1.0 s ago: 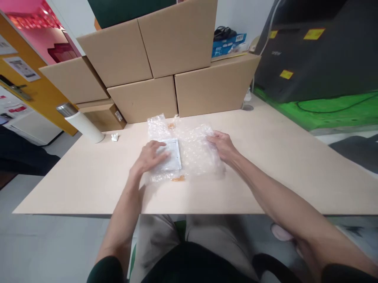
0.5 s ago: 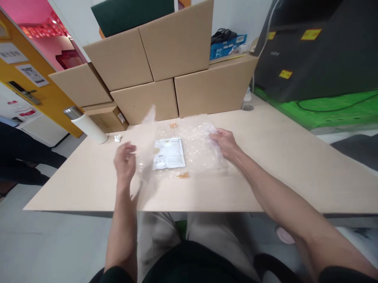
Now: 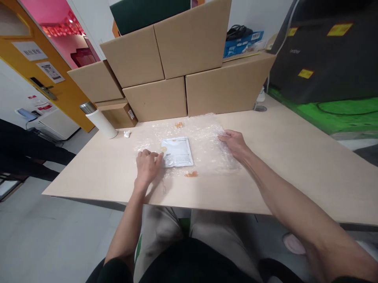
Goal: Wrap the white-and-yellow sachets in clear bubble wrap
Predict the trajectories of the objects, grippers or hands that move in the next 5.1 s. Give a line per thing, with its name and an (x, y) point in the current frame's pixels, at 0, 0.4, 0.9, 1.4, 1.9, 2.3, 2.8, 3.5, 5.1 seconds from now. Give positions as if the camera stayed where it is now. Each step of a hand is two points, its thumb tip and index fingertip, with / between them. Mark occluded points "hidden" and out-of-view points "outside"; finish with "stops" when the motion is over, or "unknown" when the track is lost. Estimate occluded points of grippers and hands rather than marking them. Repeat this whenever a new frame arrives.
clear bubble wrap sheet: (192, 148) (189, 147) (182, 148) (184, 150) (184, 150) (182, 151) (181, 152) (191, 148) (203, 143)
white-and-yellow sachets: (177, 153) (177, 153) (177, 153) (177, 153) (129, 172) (135, 167) (135, 166) (163, 158) (198, 144)
left hand: (161, 154)/(159, 156) (156, 156)/(154, 164) (138, 165)/(135, 170) (72, 140)/(63, 139) (131, 167)/(128, 172) (134, 173)/(128, 179) (133, 170)/(129, 172) (180, 159)/(183, 163) (203, 139)/(203, 137)
right hand: (218, 137)/(219, 136) (218, 138)/(219, 137) (217, 139)/(220, 138) (221, 138)/(224, 135) (143, 164)/(136, 155) (155, 172)/(154, 166) (153, 173)/(153, 171) (182, 153)/(180, 157) (207, 131)/(199, 142)

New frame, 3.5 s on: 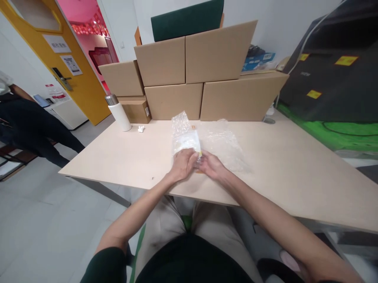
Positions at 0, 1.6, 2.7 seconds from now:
clear bubble wrap sheet: (207, 145) (218, 143) (218, 162)
white-and-yellow sachets: (187, 146) (219, 139) (218, 154)
left hand: (197, 153)/(198, 159) (219, 138)/(217, 138) (194, 145)/(199, 134)
right hand: (198, 149)/(195, 152) (224, 132)/(215, 141) (216, 139)/(214, 137)

